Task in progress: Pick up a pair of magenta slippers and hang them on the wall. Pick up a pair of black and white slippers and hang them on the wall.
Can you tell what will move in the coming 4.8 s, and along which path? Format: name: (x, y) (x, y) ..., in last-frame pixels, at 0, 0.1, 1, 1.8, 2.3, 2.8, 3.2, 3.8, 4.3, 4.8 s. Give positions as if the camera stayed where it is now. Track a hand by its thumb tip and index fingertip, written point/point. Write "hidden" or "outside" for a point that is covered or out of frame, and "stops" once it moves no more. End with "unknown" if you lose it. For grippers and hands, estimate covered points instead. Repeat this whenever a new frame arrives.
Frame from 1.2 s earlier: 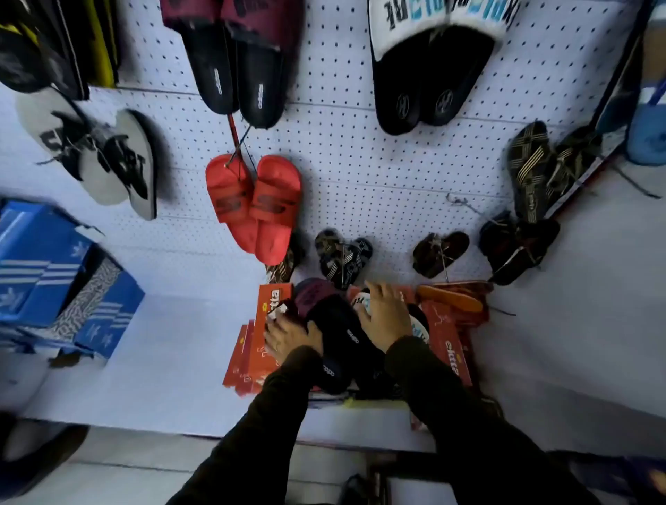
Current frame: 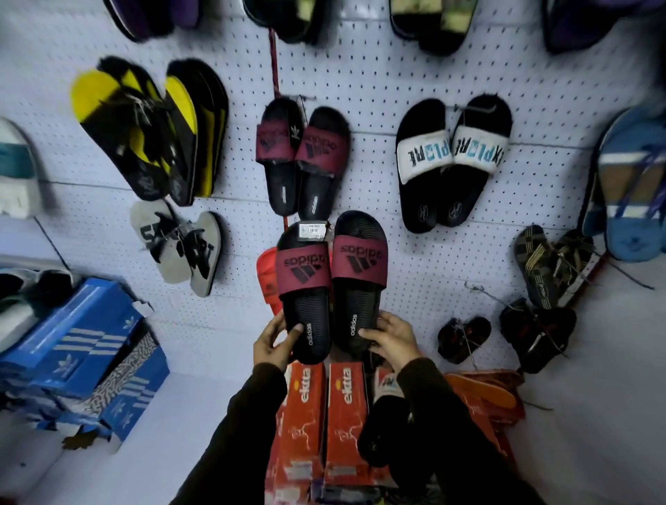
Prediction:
pair of magenta and black Adidas slippers: (332, 283) (323, 258) (272, 143) (286, 176) stops
pair of black and white Explore slippers: (388, 416) (388, 416) (388, 416) (388, 416) (403, 409) (411, 405) (417, 413) (433, 348) (466, 258) (531, 145)
left hand: (301, 327)/(288, 311) (291, 304)/(279, 287) (237, 191)/(222, 175) (258, 218)/(245, 204) (290, 283)/(278, 272) (359, 398)/(350, 385) (393, 429)/(375, 420) (393, 385)/(392, 373) (406, 300)/(402, 285) (429, 212)/(420, 197)
right hand: (359, 337)/(364, 316) (351, 312)/(358, 291) (315, 206)/(327, 185) (313, 231)/(327, 218) (332, 288)/(340, 278) (421, 434)/(449, 429) (426, 471)/(426, 469) (441, 417)/(453, 396) (462, 325)/(476, 307) (495, 237)/(510, 220)

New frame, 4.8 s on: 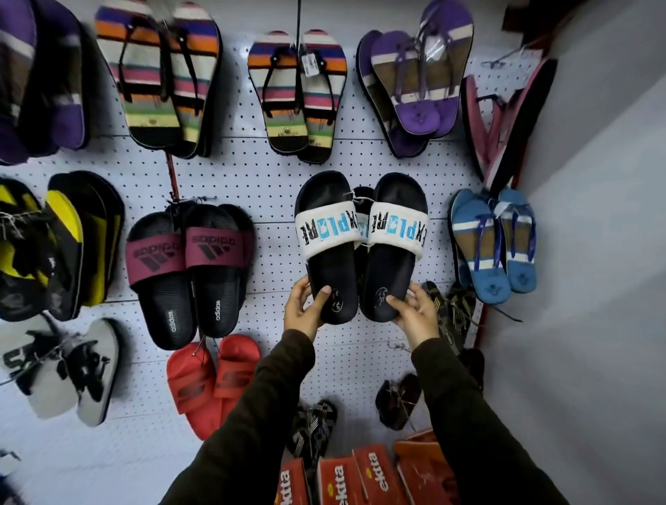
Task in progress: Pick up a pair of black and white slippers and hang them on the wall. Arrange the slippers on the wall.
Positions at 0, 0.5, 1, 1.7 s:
pair of black and white Explore slippers: (361, 245) (353, 256) (353, 244) (340, 244)
left hand: (327, 289)/(318, 277) (326, 293)/(318, 284) (351, 270)/(340, 239) (298, 262)/(293, 232)
right hand: (389, 303)/(398, 285) (378, 306)/(386, 290) (378, 265)/(387, 239) (351, 262)/(362, 238)

